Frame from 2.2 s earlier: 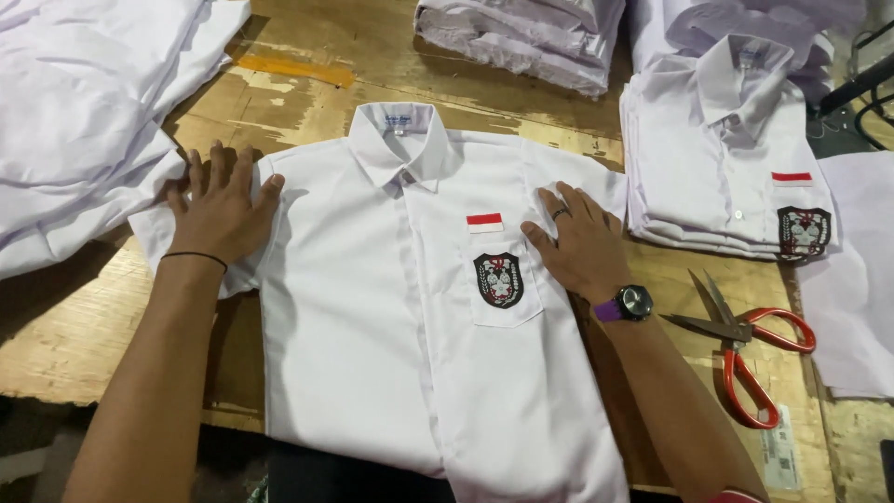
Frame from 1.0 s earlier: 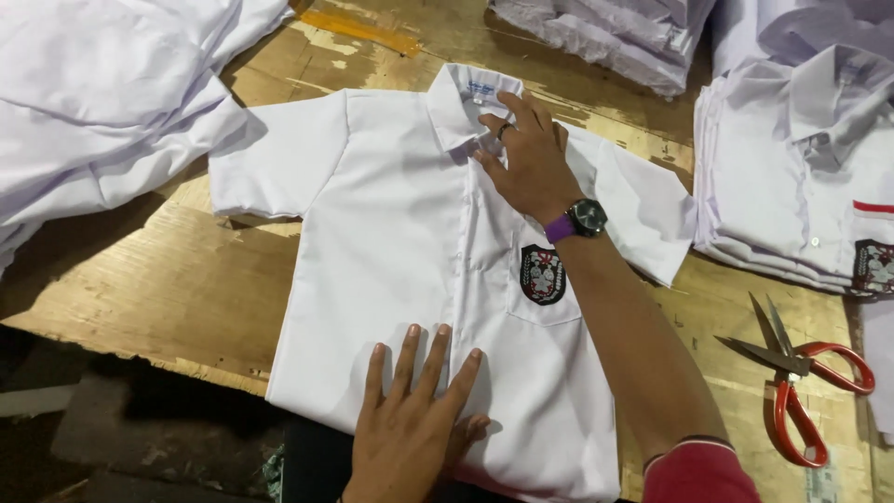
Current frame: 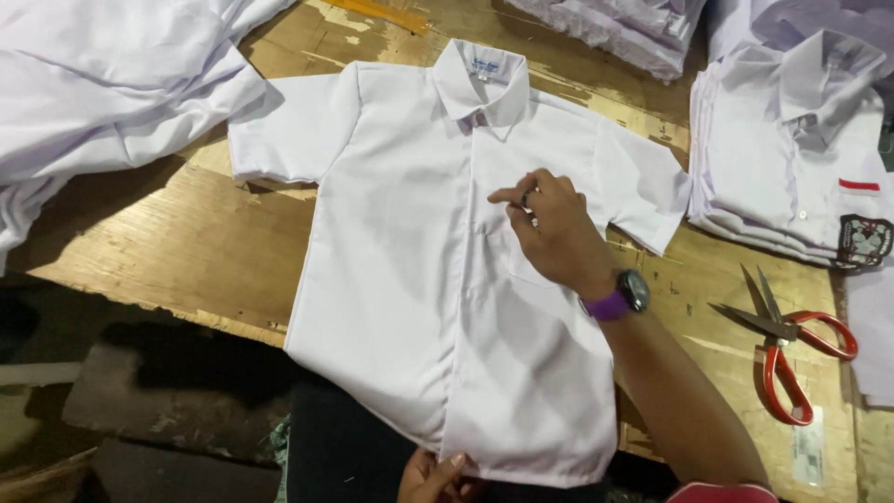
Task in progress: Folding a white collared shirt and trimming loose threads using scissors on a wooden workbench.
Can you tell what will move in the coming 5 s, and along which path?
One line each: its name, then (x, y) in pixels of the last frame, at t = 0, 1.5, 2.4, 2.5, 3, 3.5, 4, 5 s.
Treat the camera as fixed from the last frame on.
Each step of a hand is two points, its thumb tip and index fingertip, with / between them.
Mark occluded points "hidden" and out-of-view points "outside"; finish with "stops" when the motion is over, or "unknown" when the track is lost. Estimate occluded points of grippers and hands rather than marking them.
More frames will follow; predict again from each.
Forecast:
white short-sleeved collared shirt with badge: (464, 251) (464, 263) (461, 265) (463, 266) (460, 276) (465, 267) (469, 267) (473, 268)
left hand: (462, 455)/(458, 435) outside (434, 391)/(445, 375) (429, 391)/(445, 374) (434, 385)/(448, 380) (447, 375)/(453, 369) (449, 369)/(454, 365) (450, 367)/(458, 371)
right hand: (516, 210)/(493, 206) (470, 395)/(472, 398) (472, 386)/(477, 382) (467, 388)/(472, 382) (474, 398)/(461, 375) (462, 392)/(462, 375) (466, 391)/(466, 372) (470, 381)/(468, 366)

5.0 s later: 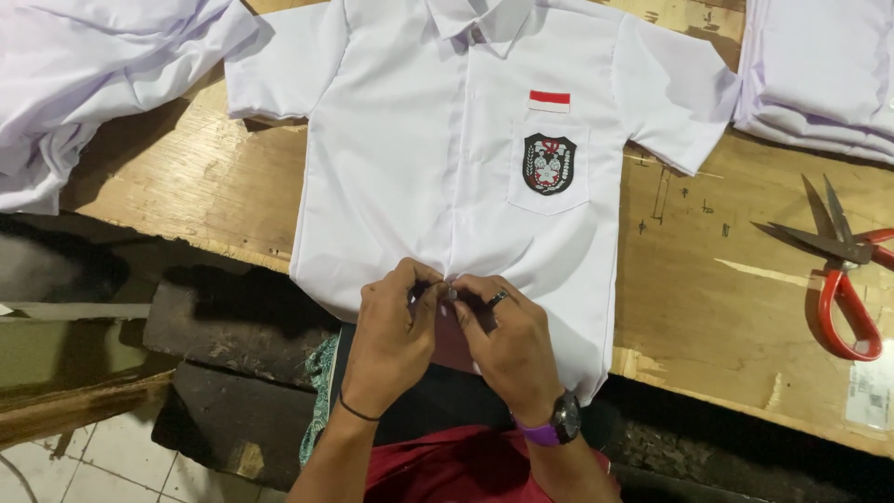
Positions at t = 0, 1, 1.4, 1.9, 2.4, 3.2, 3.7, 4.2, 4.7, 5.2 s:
white short-sleeved collared shirt with badge: (455, 182) (454, 181) (457, 175) (477, 175) (482, 172) (474, 176) (465, 180) (468, 189) (465, 182) (473, 170)
left hand: (435, 284)/(444, 288) (430, 300)/(433, 278) (445, 342)/(436, 317) (463, 367)/(433, 325) (463, 391)/(456, 380) (454, 401)/(432, 390) (462, 376)/(441, 347) (451, 361)/(433, 356) (463, 313)/(450, 316) (463, 303)/(447, 319)
right hand: (456, 298)/(453, 283) (457, 299)/(457, 300) (525, 163)/(528, 166) (473, 36)/outside (497, 5)/outside (458, 268)/(458, 251) (469, 291)/(456, 279) (466, 281)/(473, 299) (465, 266)/(462, 277) (484, 34)/outside

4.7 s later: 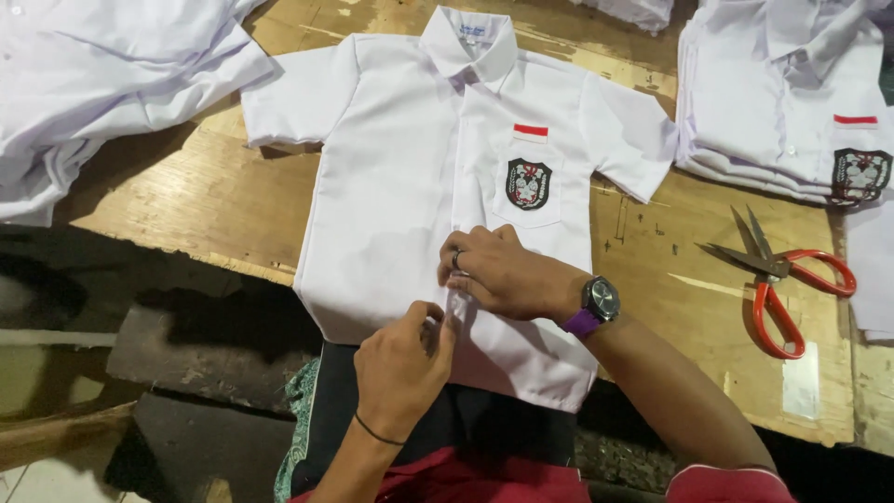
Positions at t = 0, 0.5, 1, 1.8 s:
left hand: (451, 319)/(438, 324) (450, 312)/(434, 329) (444, 325)/(426, 344) (454, 372)/(452, 367)
right hand: (454, 277)/(450, 287) (466, 83)/(472, 55) (473, 70)/(473, 68) (476, 68)/(476, 53)

